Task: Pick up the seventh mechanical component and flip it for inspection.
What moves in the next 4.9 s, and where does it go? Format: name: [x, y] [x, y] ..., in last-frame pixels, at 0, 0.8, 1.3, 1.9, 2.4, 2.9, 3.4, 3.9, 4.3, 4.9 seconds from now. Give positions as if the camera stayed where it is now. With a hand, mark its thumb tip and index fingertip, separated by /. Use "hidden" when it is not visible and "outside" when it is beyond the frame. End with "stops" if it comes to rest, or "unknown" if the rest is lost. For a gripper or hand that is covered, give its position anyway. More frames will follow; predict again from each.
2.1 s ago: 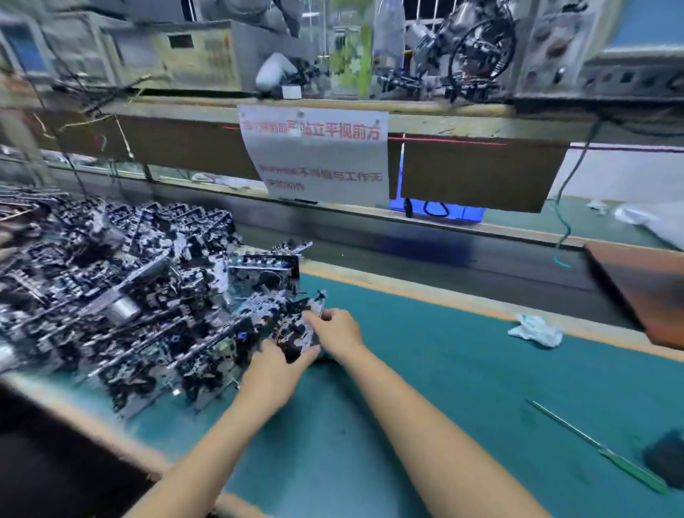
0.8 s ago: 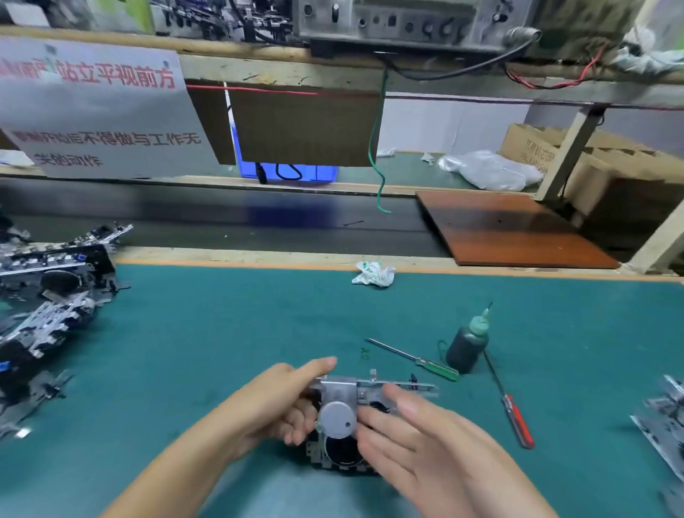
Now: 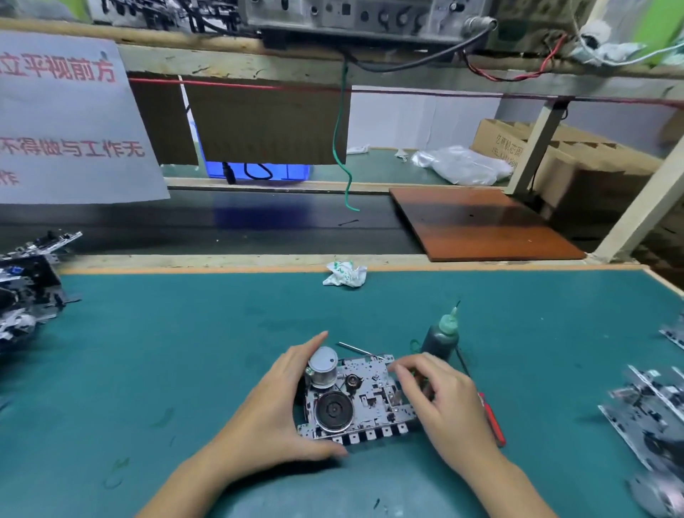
metal cassette mechanism: [355, 397] [359, 407] [355, 410] [349, 382] [293, 353] [313, 377] [317, 381] [318, 380] [319, 381] [315, 363]
green-handled screwdriver: [361, 351] [361, 351] [361, 351] [361, 351] [359, 352] [394, 403] [395, 421] [406, 422] [404, 418] [407, 395]
left hand: [351, 462]/[334, 332] [349, 475]/[341, 343] [352, 480]/[342, 345] [317, 340]/[394, 345] [260, 307]/[324, 325] [292, 322]/[345, 351] [296, 326]/[347, 358] [297, 325]/[346, 357] [302, 325]/[348, 361] [267, 313]/[341, 346]
right hand: [395, 367]/[391, 378] [405, 372]/[399, 382] [367, 477]/[357, 344] [370, 383]/[305, 388] [347, 365]/[361, 338] [350, 375]/[357, 421] [348, 381]/[365, 432] [348, 383]/[382, 436] [344, 385]/[396, 429] [372, 353]/[372, 387]

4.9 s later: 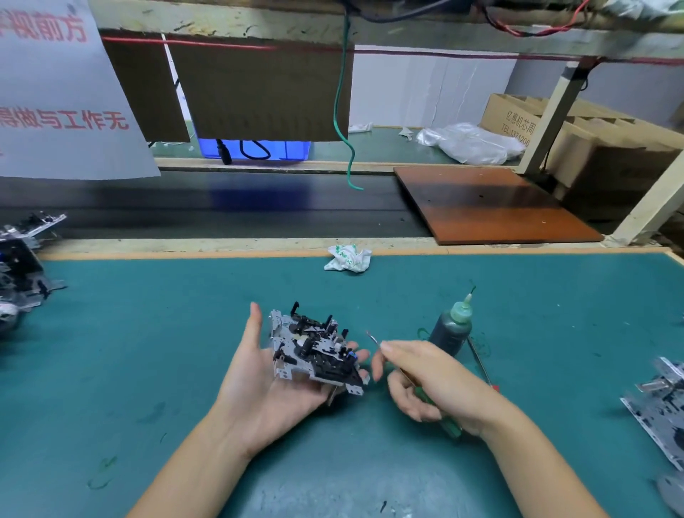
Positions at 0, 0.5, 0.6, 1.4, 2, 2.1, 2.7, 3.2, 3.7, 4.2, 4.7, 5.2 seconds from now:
metal cassette mechanism: [315, 352] [309, 358] [310, 359] [341, 379] [338, 377] [339, 378] [338, 380] [336, 376] [342, 381] [352, 433] [352, 421] [359, 424]
green-handled screwdriver: [417, 389] [436, 407] stops
oil bottle with green nozzle: [452, 327] [452, 327] [452, 327] [443, 306] [450, 318] [447, 318] [445, 320] [447, 318] [433, 321] stops
left hand: [262, 300]/[344, 335] [255, 298]/[339, 325] [267, 300]/[342, 326] [317, 325]/[376, 349] [318, 325]/[374, 349] [318, 326]/[375, 349] [321, 327]/[377, 350] [321, 326]/[373, 345] [327, 325]/[383, 350] [373, 359]/[391, 406] outside/[286, 475] [353, 482]/[281, 491]
right hand: [378, 342]/[377, 379] [385, 324]/[386, 321] [425, 305]/[437, 290] [426, 314]/[430, 296] [440, 287]/[443, 321] [430, 289]/[442, 323] [436, 296]/[440, 325] [427, 295]/[425, 317] [410, 331]/[436, 305] [390, 474]/[405, 408] [390, 458]/[422, 431] [386, 475]/[427, 449]

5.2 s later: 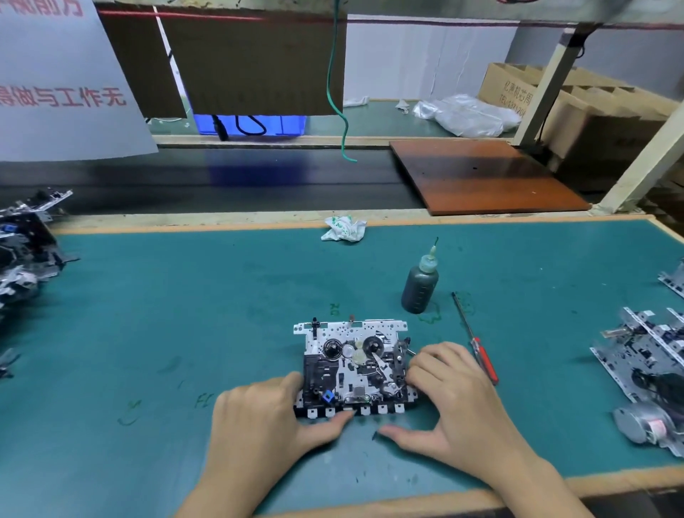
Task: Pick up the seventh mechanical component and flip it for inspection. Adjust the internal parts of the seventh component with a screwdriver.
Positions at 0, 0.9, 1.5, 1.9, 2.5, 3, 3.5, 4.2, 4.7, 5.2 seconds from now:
metal cassette mechanism: [354, 370] [362, 376] [357, 372] [352, 369] [361, 371] [355, 370] [342, 393] [352, 394] stops
left hand: [348, 414]/[287, 423] [352, 447]/[301, 432] [341, 424]/[278, 423] [354, 431]/[288, 421] [365, 451]/[305, 426] [352, 421]/[283, 423] [288, 339]/[263, 437] [353, 365]/[373, 342] [350, 366]/[371, 345] [349, 365]/[372, 337]
right hand: [377, 410]/[414, 390] [385, 404]/[423, 389] [383, 405]/[417, 391] [378, 402]/[415, 392] [381, 401]/[423, 386] [376, 408]/[415, 395] [387, 359]/[419, 414] [359, 404]/[360, 366] [358, 403]/[362, 371] [390, 403]/[400, 390]

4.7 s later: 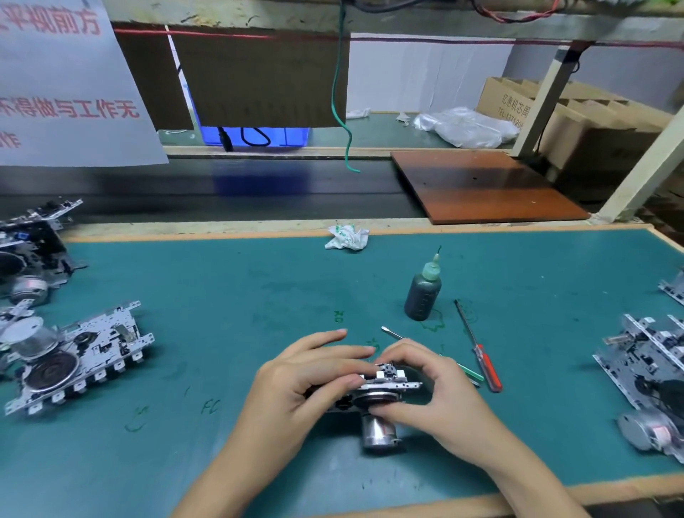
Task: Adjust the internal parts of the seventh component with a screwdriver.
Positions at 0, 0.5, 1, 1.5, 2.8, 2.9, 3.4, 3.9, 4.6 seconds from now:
metal cassette mechanism: [361, 399] [362, 399] [362, 398] [362, 396] [357, 398] [354, 395] [502, 317] [646, 271] [642, 299]
left hand: [356, 371]/[377, 351] [356, 369]/[378, 342] [359, 369]/[380, 350] [359, 370]/[384, 355] [360, 385]/[376, 353] [355, 387]/[361, 376] [576, 260]/[563, 254] outside outside
right hand: [364, 409]/[367, 376] [396, 408]/[405, 397] [395, 413]/[403, 395] [379, 422]/[375, 361] [380, 379]/[405, 357] [366, 383]/[402, 369] [586, 269]/[633, 300] outside outside

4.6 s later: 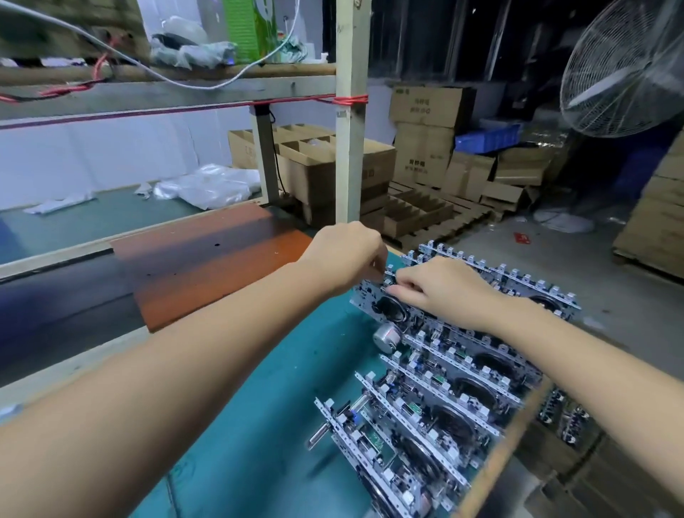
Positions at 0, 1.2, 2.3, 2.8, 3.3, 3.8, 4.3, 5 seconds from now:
left hand: [386, 269]/[384, 262] outside unknown
right hand: [386, 282]/[421, 294] outside outside outside outside outside outside outside

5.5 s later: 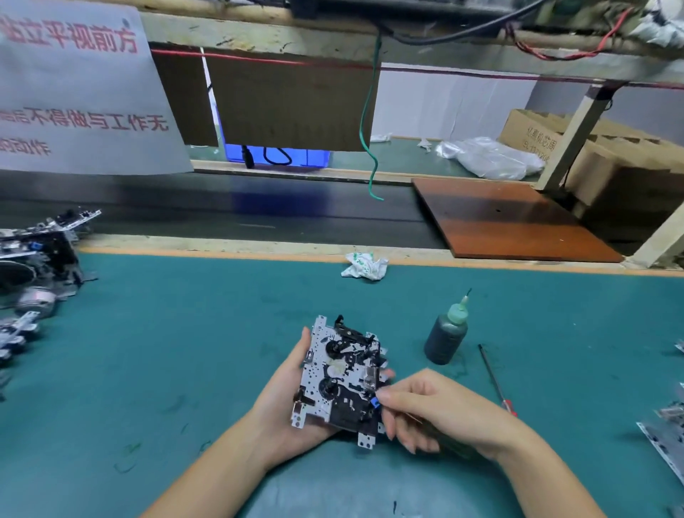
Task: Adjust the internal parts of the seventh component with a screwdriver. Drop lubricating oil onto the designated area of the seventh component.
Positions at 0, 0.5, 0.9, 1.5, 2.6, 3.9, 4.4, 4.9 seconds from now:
metal cassette mechanism: [340, 382] [344, 383] [347, 383] [351, 368] [347, 386] [347, 386] [347, 385] [351, 415]
green-handled screwdriver: [427, 427] [430, 434] [435, 428] [447, 402] [441, 394] stops
oil bottle with green nozzle: [447, 334] [447, 334] [447, 334] [447, 334] [469, 323] [455, 340] [463, 320] [457, 340]
left hand: [314, 327]/[375, 360] [318, 326]/[375, 360] [324, 326]/[376, 359] [292, 314]/[373, 357] [324, 336]/[376, 362] [327, 335]/[378, 362] [316, 327]/[377, 363] [341, 334]/[388, 390]
right hand: [370, 389]/[390, 434] [374, 386]/[409, 438] [371, 386]/[428, 430] [410, 344]/[409, 396] [458, 323]/[454, 316] [454, 318]/[452, 342] [461, 318]/[462, 315] [470, 334]/[480, 318]

